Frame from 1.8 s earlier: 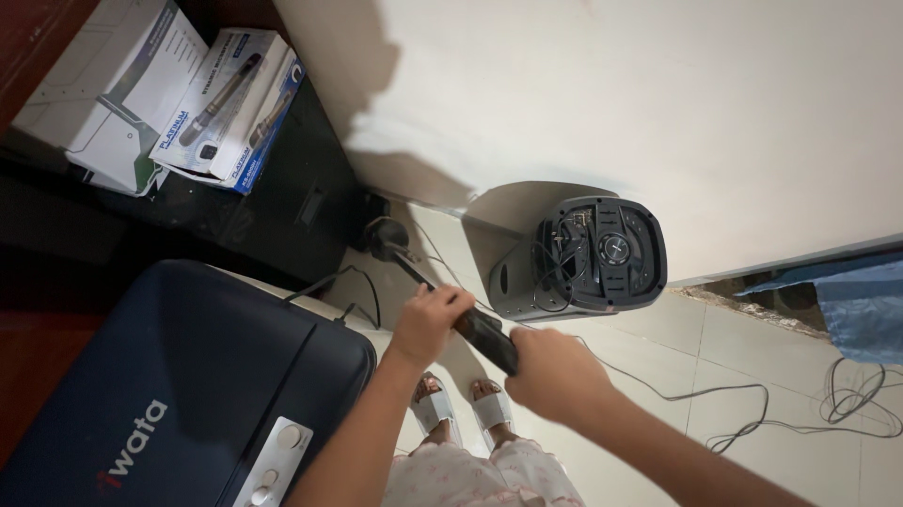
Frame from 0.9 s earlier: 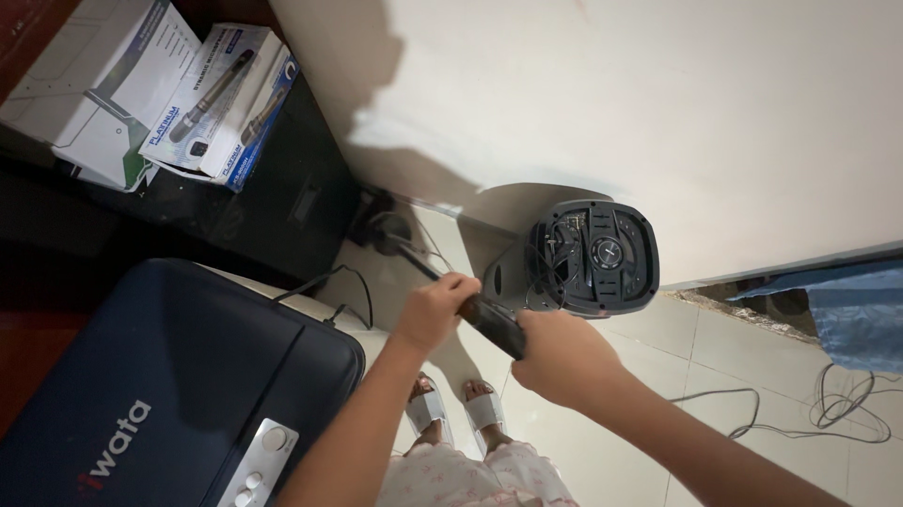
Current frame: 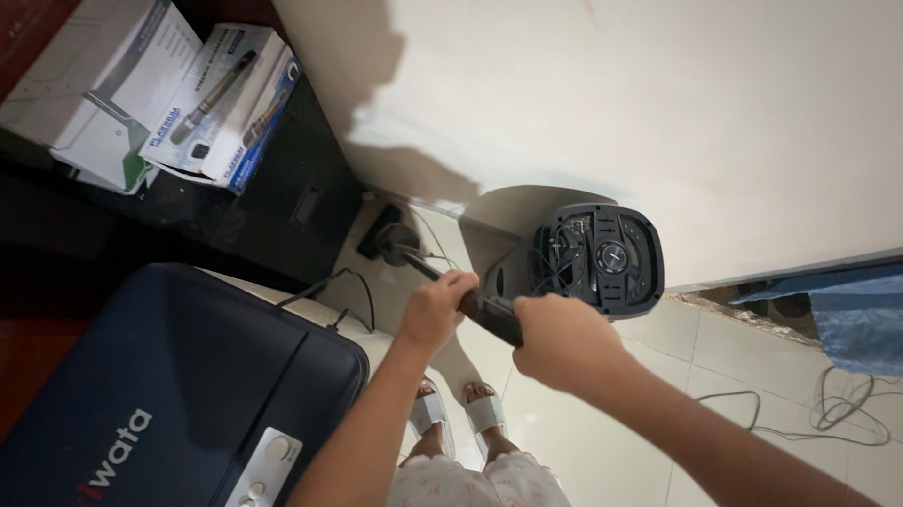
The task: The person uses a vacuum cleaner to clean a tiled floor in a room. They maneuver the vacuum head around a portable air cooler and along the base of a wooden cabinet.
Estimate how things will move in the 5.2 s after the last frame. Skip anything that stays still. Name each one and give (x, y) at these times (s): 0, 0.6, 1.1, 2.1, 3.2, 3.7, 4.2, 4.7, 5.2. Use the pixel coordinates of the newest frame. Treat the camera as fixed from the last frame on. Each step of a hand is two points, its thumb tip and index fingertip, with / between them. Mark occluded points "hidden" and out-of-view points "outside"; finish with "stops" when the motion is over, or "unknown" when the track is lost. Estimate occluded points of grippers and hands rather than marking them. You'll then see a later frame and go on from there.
stick vacuum cleaner: (430, 272) (451, 262) (434, 267) (415, 254) (512, 254) (516, 240) (525, 216) (535, 190) (562, 195)
left hand: (465, 305)/(474, 281) (491, 284)/(507, 282) (453, 294)/(462, 293) (416, 284)/(427, 274) (512, 309)/(510, 259) (491, 305)/(493, 262) (473, 263)/(474, 228) (498, 249)/(497, 219) (531, 269)/(523, 239)
right hand: (534, 351)/(527, 332) (537, 352)/(542, 337) (463, 357)/(471, 365) (406, 337)/(416, 341) (583, 279)/(588, 278) (604, 256)/(606, 252) (631, 226)/(630, 221) (599, 196)/(603, 189) (641, 202)/(642, 197)

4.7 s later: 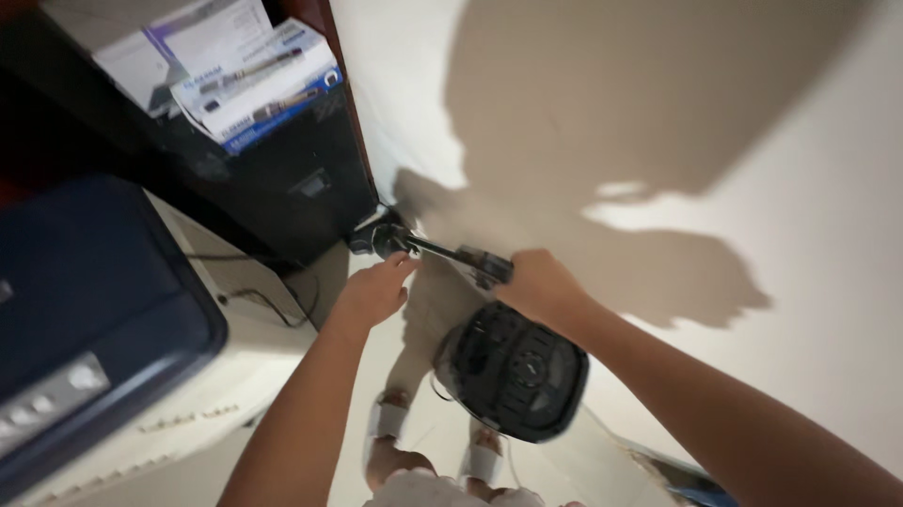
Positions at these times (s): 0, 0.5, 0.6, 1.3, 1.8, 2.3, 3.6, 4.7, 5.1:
stick vacuum cleaner: (444, 253) (470, 270) (461, 272) (457, 308) (461, 280) (439, 249) (426, 325) (435, 285) (431, 286)
left hand: (401, 293)/(415, 264) (421, 328)/(432, 295) (421, 333)/(431, 299) (484, 340)/(488, 299) (482, 302)/(491, 278) (464, 277)/(468, 250) (458, 352)/(467, 333) (450, 277)/(459, 272) (464, 288)/(464, 292)
right hand: (502, 289)/(517, 284) (543, 316)/(552, 311) (525, 321)/(536, 316) (552, 365)/(558, 354) (557, 335)/(566, 322) (534, 299)/(539, 282) (514, 419)/(520, 412) (502, 342)/(511, 353) (490, 359)/(499, 367)

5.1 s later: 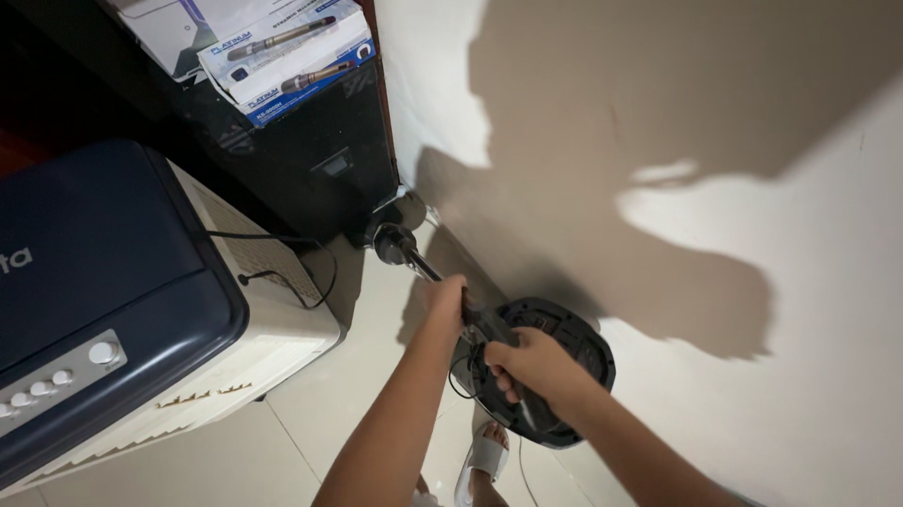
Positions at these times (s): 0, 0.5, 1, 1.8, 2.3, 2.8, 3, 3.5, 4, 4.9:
stick vacuum cleaner: (430, 276) (441, 267) (458, 273) (452, 263) (433, 251) (426, 272) (429, 275) (425, 256) (433, 273) (435, 281)
left hand: (464, 280)/(463, 284) (479, 268)/(471, 270) (505, 280)/(499, 282) (489, 269)/(481, 269) (468, 259)/(458, 248) (466, 288)/(449, 271) (471, 285)/(458, 276) (465, 264)/(442, 248) (477, 290)/(444, 275) (474, 295)/(447, 274)
right hand: (490, 355)/(498, 364) (497, 337)/(505, 346) (529, 353)/(537, 360) (514, 339)/(522, 343) (505, 340)/(516, 333) (510, 368)/(523, 359) (511, 366)/(525, 357) (496, 329)/(506, 326) (503, 361)/(517, 362) (496, 368)/(509, 370)

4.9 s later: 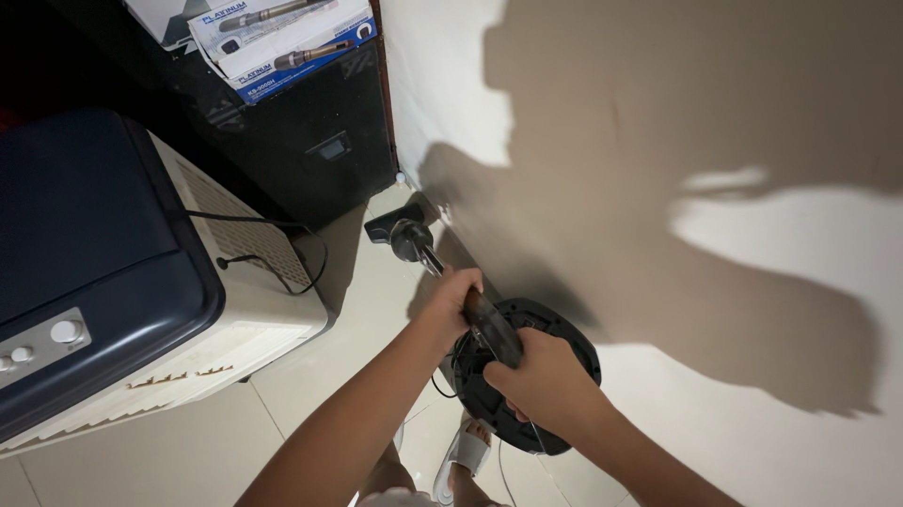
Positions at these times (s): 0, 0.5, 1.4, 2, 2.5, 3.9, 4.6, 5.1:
stick vacuum cleaner: (439, 270) (423, 248) (453, 339) (440, 323) (437, 406) (422, 386) (459, 469) outside
left hand: (479, 287)/(453, 262) (462, 254)/(450, 244) (502, 355)/(461, 320) (490, 338)/(438, 311) (463, 410)/(422, 366) outside/(354, 488) outside/(454, 489) outside
right hand: (494, 370)/(507, 373) (476, 336)/(487, 339) (522, 469)/(529, 459) (483, 383)/(487, 375) (501, 506)/(502, 493) (468, 439)/(476, 430) outside outside

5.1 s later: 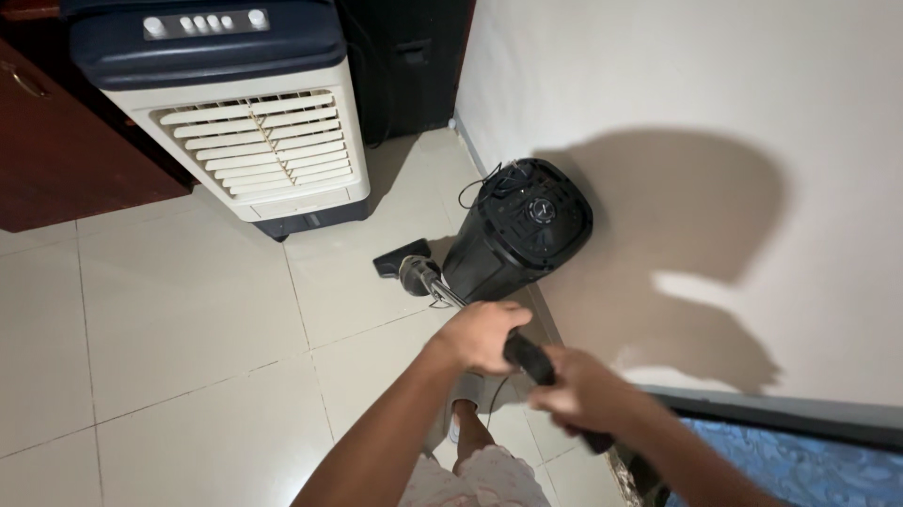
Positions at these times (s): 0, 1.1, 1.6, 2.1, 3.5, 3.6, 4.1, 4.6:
stick vacuum cleaner: (459, 304) (366, 280) (389, 262) (361, 301) (396, 278) (393, 277) stops
black speaker cable: (487, 186) (487, 186) (487, 186) (487, 186) (487, 186) (487, 186) (513, 170) (567, 171)
left hand: (518, 370)/(514, 333) (424, 319)/(415, 289) (465, 289)/(448, 271) (450, 292)/(423, 275) (470, 260)/(456, 241) (463, 259)/(451, 240) (453, 263)/(439, 248) (455, 262)/(444, 249)
right hand: (531, 402)/(527, 380) (430, 341)/(431, 321) (488, 302)/(478, 289) (483, 280)/(465, 273) (523, 226)/(521, 195) (510, 234)/(504, 200) (522, 189)/(518, 182) (558, 193)/(556, 194)

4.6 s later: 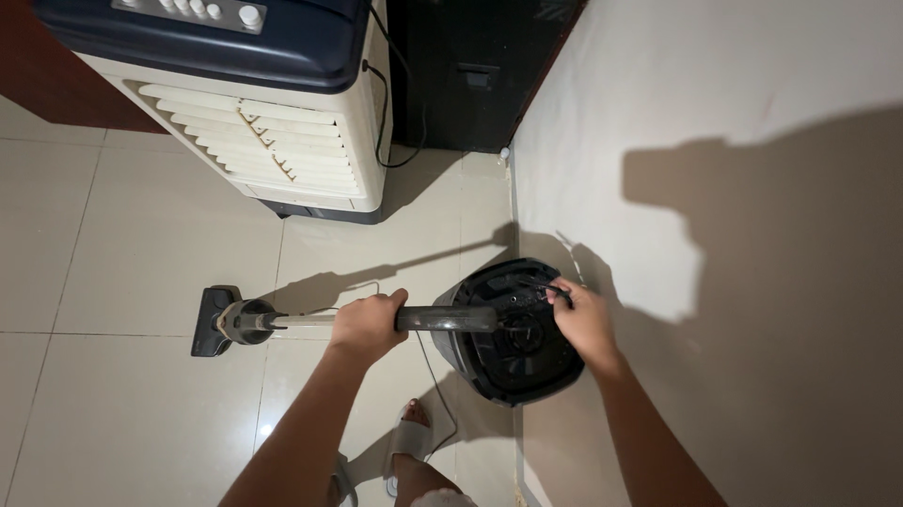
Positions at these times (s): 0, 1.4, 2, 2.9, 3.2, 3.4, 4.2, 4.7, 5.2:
stick vacuum cleaner: (319, 321) (322, 318) (320, 315) (314, 319) (314, 319) (316, 319) (316, 322) (296, 336) (267, 349)
black speaker cable: (553, 293) (526, 305) (544, 397) (518, 394) (520, 406) (514, 402) (508, 396) (461, 462) (461, 462)
left hand: (400, 331)/(396, 311) (404, 330)/(400, 309) (402, 328)/(402, 310) (399, 329)/(400, 311) (398, 328)/(401, 313) (399, 330)/(403, 311) (396, 332)/(397, 315) (387, 353)/(388, 330) (354, 381)/(371, 351)
right hand: (552, 292)/(552, 290) (494, 303)/(497, 277) (541, 364)/(557, 363) (529, 380)/(527, 322) (541, 382)/(536, 333) (540, 376)/(529, 341) (547, 361)/(536, 315) (425, 378)/(425, 336) (371, 393)/(372, 364)

